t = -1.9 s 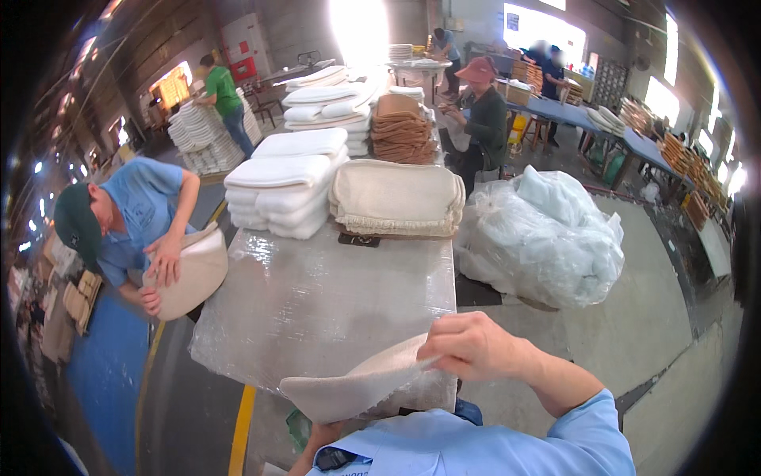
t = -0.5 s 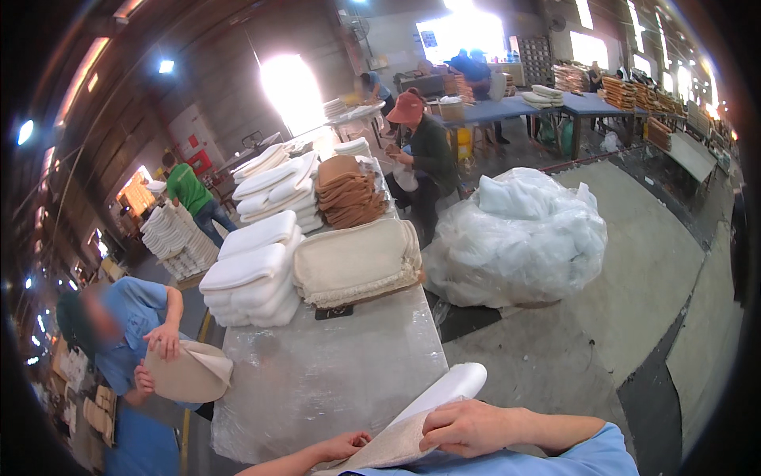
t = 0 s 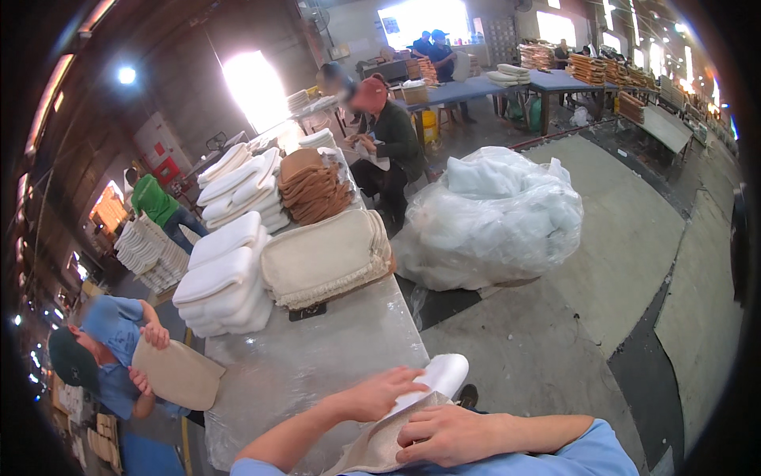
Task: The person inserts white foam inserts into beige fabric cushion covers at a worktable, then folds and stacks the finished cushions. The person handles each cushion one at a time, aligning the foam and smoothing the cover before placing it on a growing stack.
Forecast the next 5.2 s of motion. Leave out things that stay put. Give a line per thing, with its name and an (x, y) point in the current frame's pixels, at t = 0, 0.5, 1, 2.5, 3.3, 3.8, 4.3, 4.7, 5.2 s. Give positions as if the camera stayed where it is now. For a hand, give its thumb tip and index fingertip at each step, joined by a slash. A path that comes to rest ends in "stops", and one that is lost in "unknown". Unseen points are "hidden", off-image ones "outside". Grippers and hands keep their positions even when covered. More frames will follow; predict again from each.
beige fabric cushion cover: (380, 445) (370, 448) (371, 442) (390, 426) (381, 429) (379, 430) (382, 421) (395, 400) (406, 381)
white foam insert: (436, 378) (445, 372) (443, 379) (444, 371) (445, 366) (444, 368) (448, 359) (447, 347) (437, 347)
left hand: (394, 407)/(419, 391) (422, 418)/(442, 411) (416, 414)/(421, 407) (428, 396)/(418, 397) (441, 410)/(430, 405) (445, 411)/(439, 406) (441, 403)/(432, 392) (443, 378)/(438, 370) (441, 355)/(431, 366)
right hand: (417, 456)/(400, 458) outside/(402, 470) outside/(403, 472) (436, 418)/(432, 412) (430, 422)/(428, 418) (425, 423)/(422, 426) (433, 414)/(435, 409) (439, 388)/(441, 385) (443, 364)/(444, 373)

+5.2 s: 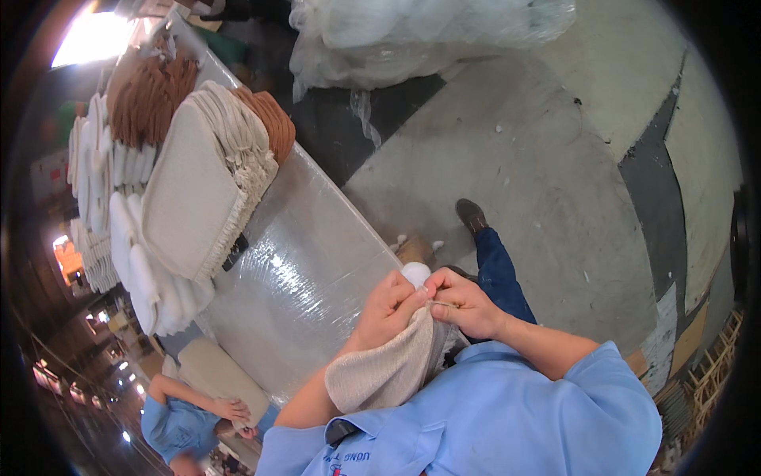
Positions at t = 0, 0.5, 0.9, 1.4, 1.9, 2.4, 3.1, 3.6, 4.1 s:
beige fabric cushion cover: (386, 367) (401, 351) (414, 338) (443, 343) (441, 345) (449, 362) (445, 351) (435, 329) (425, 327)
white foam insert: (415, 275) (424, 274) (430, 259) (426, 277) (422, 294) (414, 333) (419, 306) (416, 291) (415, 272)
left hand: (425, 296)/(415, 308) (422, 273)/(423, 282) (432, 263)/(430, 275) (444, 254)/(441, 268) (408, 328)/(410, 326) (397, 401)/(400, 396) (380, 380)/(387, 381) (386, 347)/(392, 351) (381, 330)/(386, 329)
right hand: (432, 314)/(436, 319) (432, 291)/(435, 297) (447, 259)/(432, 268) (451, 251)/(441, 266) (448, 248)/(441, 261) (455, 243)/(450, 254) (468, 245)/(463, 253) (429, 259)/(424, 262) (420, 265)/(414, 266)

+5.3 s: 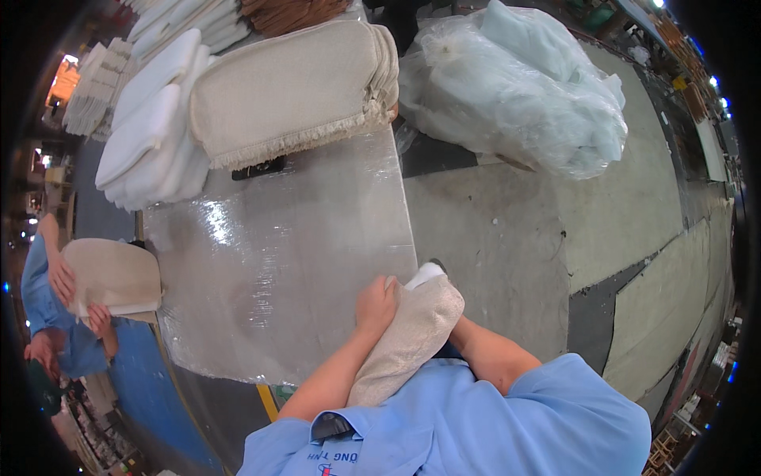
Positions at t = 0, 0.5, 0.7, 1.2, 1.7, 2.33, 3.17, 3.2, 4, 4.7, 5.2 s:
beige fabric cushion cover: (408, 337) (412, 340) (412, 344) (392, 358) (364, 300) (379, 331) (421, 354) (423, 354) (438, 345) (444, 351) (458, 352)
white foam insert: (423, 276) (424, 280) (421, 281) (340, 286) (257, 288) (437, 261) (440, 290) (442, 291) (452, 280) (456, 286) hidden
left hand: (395, 279)/(388, 288) (400, 282)/(393, 291) (397, 291)/(391, 293) (356, 419)/(357, 412) (327, 338)/(313, 317) (387, 320)/(393, 317) (416, 286)/(414, 295) (419, 285)/(417, 294) (447, 279)/(437, 284) (452, 281)/(443, 289) (473, 282)/(463, 287)
right hand: (431, 270)/(418, 280) (449, 278)/(440, 275) (444, 274)/(438, 274) (367, 330)/(366, 307) (362, 285)/(371, 293) (417, 324)/(415, 322) (439, 305)/(419, 310) (437, 308)/(418, 313) (467, 280)/(460, 281) (460, 284)/(463, 293) (480, 284)/(479, 291)

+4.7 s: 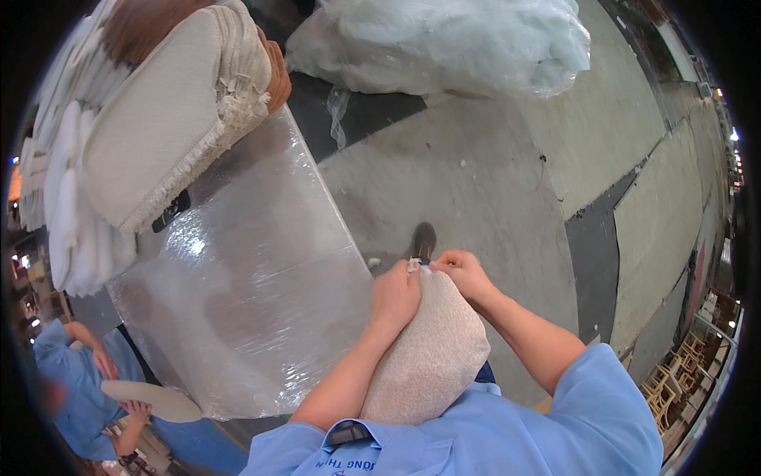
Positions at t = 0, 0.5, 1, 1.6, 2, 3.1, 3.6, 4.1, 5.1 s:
beige fabric cushion cover: (428, 350) (445, 347) (450, 349) (426, 351) (420, 348) (397, 368) (391, 364) (356, 399) (304, 350)
white foam insert: (424, 269) hidden hidden hidden hidden hidden hidden hidden (347, 231)
left hand: (416, 266)/(410, 276) (443, 260)/(433, 266) (441, 271)/(427, 281) (419, 273)/(407, 283) (415, 271)/(408, 279) (367, 327)/(363, 325) (339, 314)/(329, 318) (287, 385)/(285, 383) (302, 316)/(333, 319)
right hand: (428, 265)/(435, 274) (452, 260)/(454, 269) (441, 271)/(443, 280) (442, 260)/(435, 270) (468, 242)/(444, 280) (469, 239)/(472, 279) (464, 240)/(470, 275) (444, 372)/(413, 349) (412, 376)/(425, 315)

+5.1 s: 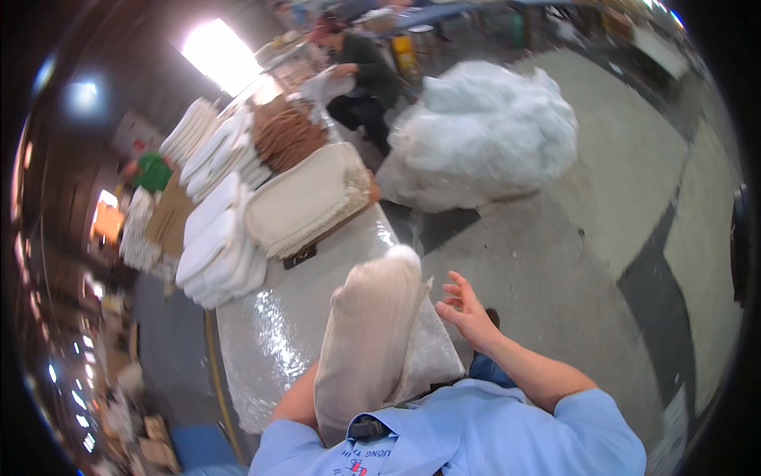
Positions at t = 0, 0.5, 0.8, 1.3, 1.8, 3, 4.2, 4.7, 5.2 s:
beige fabric cushion cover: (371, 339) (420, 357) (424, 361) (448, 354) (429, 348) (428, 343) (430, 345) (423, 353) (439, 372)
white foam insert: (402, 255) (447, 310) (452, 313) (469, 314) (461, 308) (463, 318) hidden hidden hidden
left hand: (373, 307)/(394, 319) (412, 327)/(406, 326) (426, 315)/(421, 323) (437, 304)/(433, 312) (438, 297)/(440, 297) (459, 309)/(461, 312) (476, 315)/(464, 321) (474, 326)/(463, 327) (480, 328)/(473, 330)
right hand: (431, 311)/(440, 282) (443, 334)/(447, 337) (451, 334)/(457, 339) (483, 316)/(464, 318) (479, 322)/(472, 325) (467, 329)/(463, 331) (471, 313)/(470, 316) (480, 333)/(464, 330) (478, 344)/(459, 341)

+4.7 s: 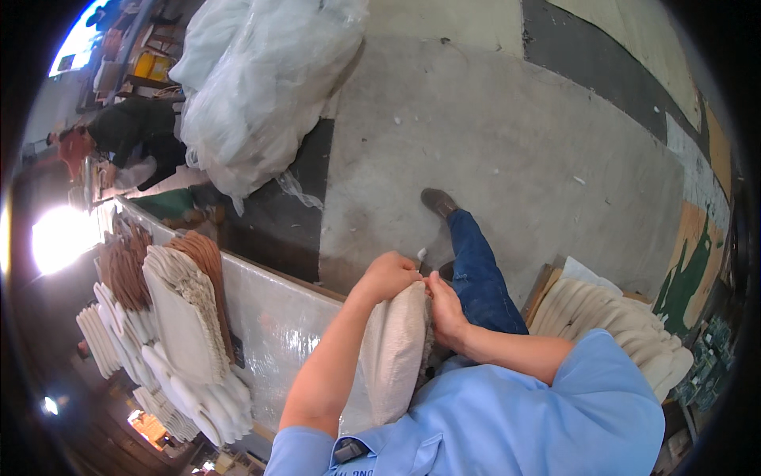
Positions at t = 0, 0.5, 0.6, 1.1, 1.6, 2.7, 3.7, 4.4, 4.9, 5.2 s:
beige fabric cushion cover: (396, 351) (430, 343) (434, 342) (456, 335) (456, 337) (424, 368) (421, 367) (316, 384) (322, 361) (317, 350)
left hand: (420, 277)/(410, 283) (428, 271)/(425, 272) (429, 271)/(426, 272) (420, 266)/(423, 270) (405, 273)/(409, 276) (375, 354)/(379, 354) (378, 388)/(380, 387) (260, 435)/(255, 415) (325, 372)/(330, 339) (314, 377)/(308, 347)
right hand: (434, 272)/(415, 280) (443, 274)/(422, 288) (442, 273)/(422, 288) (441, 253)/(433, 265) (427, 256)/(435, 262) (386, 322)/(399, 305) (380, 317)/(391, 300) (375, 306)/(374, 316) (334, 365)/(326, 347) (345, 342)/(345, 336)

